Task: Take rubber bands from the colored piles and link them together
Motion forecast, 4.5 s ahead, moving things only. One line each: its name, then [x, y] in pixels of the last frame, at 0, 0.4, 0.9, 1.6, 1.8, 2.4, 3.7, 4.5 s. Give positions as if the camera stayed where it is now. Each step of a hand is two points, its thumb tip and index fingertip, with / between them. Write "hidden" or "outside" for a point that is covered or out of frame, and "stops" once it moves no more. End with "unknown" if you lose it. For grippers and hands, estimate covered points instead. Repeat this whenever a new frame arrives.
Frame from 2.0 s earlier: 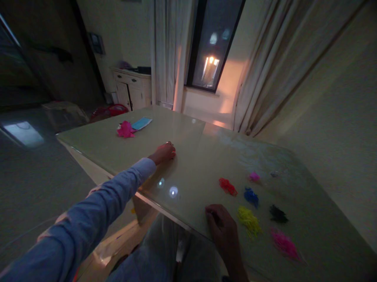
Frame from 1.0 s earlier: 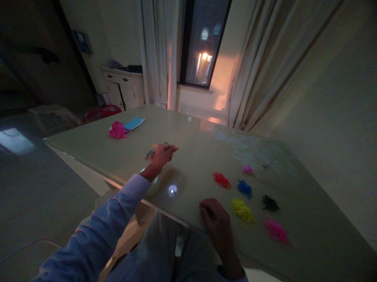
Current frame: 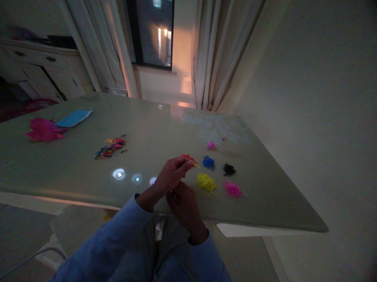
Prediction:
yellow rubber band: [196, 165] [204, 176] hidden hidden hidden hidden hidden hidden
black rubber band: [124, 151] [124, 151] [124, 151] [124, 151] [124, 151] [124, 151] [210, 168] [239, 167]
left hand: [195, 162]/[196, 167] [202, 176]/[203, 179] [200, 179]/[202, 181] [142, 171]/[144, 174] [138, 172]/[141, 174] [133, 169]/[137, 172] [132, 165]/[134, 166] [133, 166]/[133, 166]
right hand: [170, 192]/[164, 193] [163, 204]/[157, 207] [163, 202]/[158, 206] [163, 195]/[160, 196] [150, 175]/[149, 175] [129, 149]/[127, 152] [214, 172]/[214, 171] [241, 165]/[240, 164]

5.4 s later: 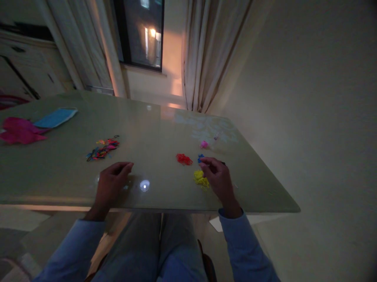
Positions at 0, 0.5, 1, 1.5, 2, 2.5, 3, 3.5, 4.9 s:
black rubber band: hidden hidden hidden hidden hidden [105, 157] [168, 159] [219, 163] hidden
left hand: [134, 164]/[133, 167] [132, 167]/[134, 170] [88, 163]/[88, 159] [83, 159]/[88, 162] [83, 159]/[88, 161] [104, 158]/[106, 162] [165, 163]/[164, 164] [217, 165]/[216, 166] [204, 151]/[203, 151]
right hand: [201, 163]/[199, 161] [166, 178]/[163, 177] [164, 180]/[162, 179] [164, 180]/[162, 179] [165, 181]/[162, 180] [164, 181]/[161, 180] [164, 182]/[159, 182] unknown

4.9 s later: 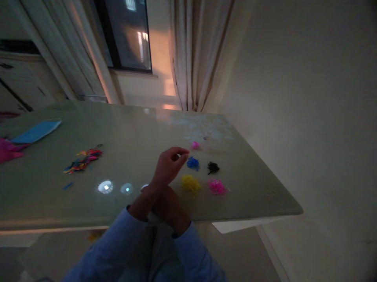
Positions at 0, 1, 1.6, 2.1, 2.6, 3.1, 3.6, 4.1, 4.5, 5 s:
black rubber band: hidden hidden hidden hidden hidden [102, 160] [114, 162] [154, 189] [191, 185] [202, 187]
left hand: [187, 155]/[188, 155] [106, 183]/[111, 185] [99, 181]/[105, 183] [100, 180]/[107, 181] [102, 180]/[108, 181] [99, 179]/[105, 181] [99, 178]/[104, 181] [99, 180]/[103, 181] [103, 182]/[106, 184] [112, 184]/[115, 184]
right hand: [147, 196]/[143, 197] [141, 189]/[142, 188] [117, 175]/[115, 172] [104, 160]/[103, 160] [98, 158]/[101, 159] [104, 163]/[104, 162] [110, 169]/[116, 169] [155, 187]/[161, 188] [187, 191]/[191, 194] [204, 189]/[209, 191]

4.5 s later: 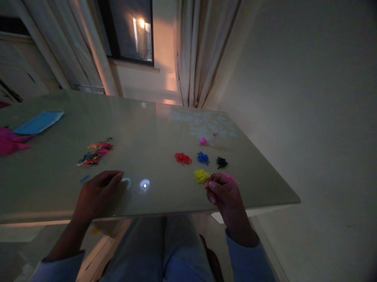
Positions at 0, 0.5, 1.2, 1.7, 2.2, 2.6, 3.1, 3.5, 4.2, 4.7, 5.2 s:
black rubber band: [212, 177] [222, 179] [232, 161] [226, 159] [229, 158] [227, 159] [227, 159] [226, 158] [227, 159] hidden hidden
left hand: [122, 175]/[122, 176] [130, 177]/[129, 177] [153, 175]/[152, 175] [154, 175]/[153, 175] [153, 175]/[153, 176] stops
right hand: [210, 182]/[212, 185] [225, 180]/[228, 183] [232, 165]/[233, 166] [229, 161]/[228, 163] [229, 160]/[231, 161] [228, 161]/[228, 161] [229, 160]/[227, 161] [229, 159]/[227, 161] [229, 158]/[227, 161] [229, 159]/[226, 161] [182, 173]/[181, 173]

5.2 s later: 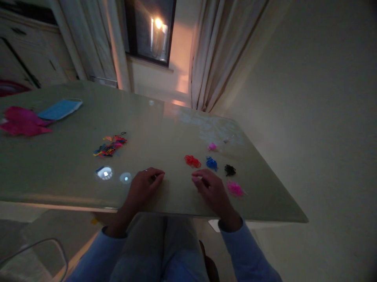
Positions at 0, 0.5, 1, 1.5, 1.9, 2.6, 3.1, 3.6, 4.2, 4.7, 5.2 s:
blue rubber band: [101, 171] [101, 171] [99, 169] [108, 164] [134, 163] [203, 160] [212, 159] hidden hidden hidden hidden
left hand: [163, 174]/[163, 176] [140, 171]/[143, 171] [93, 169]/[98, 171] [103, 166]/[107, 168] [133, 166]/[133, 171] [205, 161]/[204, 162] [211, 158]/[211, 161] [212, 156]/[212, 158] [134, 172]/[137, 173] [135, 175]/[140, 175] [136, 178]/[141, 177]
right hand: [195, 177]/[192, 176] [175, 183]/[172, 186] [174, 185]/[171, 187] [174, 185]/[171, 187] [174, 186]/[170, 188] [172, 187]/[169, 190] [171, 191]/[167, 190] [172, 191]/[168, 191] [171, 187]/[169, 190] [138, 160]/[135, 159] [105, 148]/[104, 150]

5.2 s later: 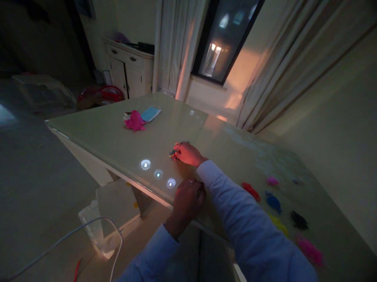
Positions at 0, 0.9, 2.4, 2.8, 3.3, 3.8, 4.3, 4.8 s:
left hand: [200, 189]/[202, 190] [201, 189]/[202, 190] [201, 186]/[196, 184] [201, 185]/[196, 183] [202, 186]/[197, 184] [198, 178]/[195, 178] [166, 151]/[170, 150] [166, 152]/[168, 153]
right hand: [176, 152]/[174, 154] [178, 149]/[175, 149] [310, 217]/[306, 214] [291, 204]/[285, 204] [288, 203]/[281, 202] [228, 208]/[223, 208] stops

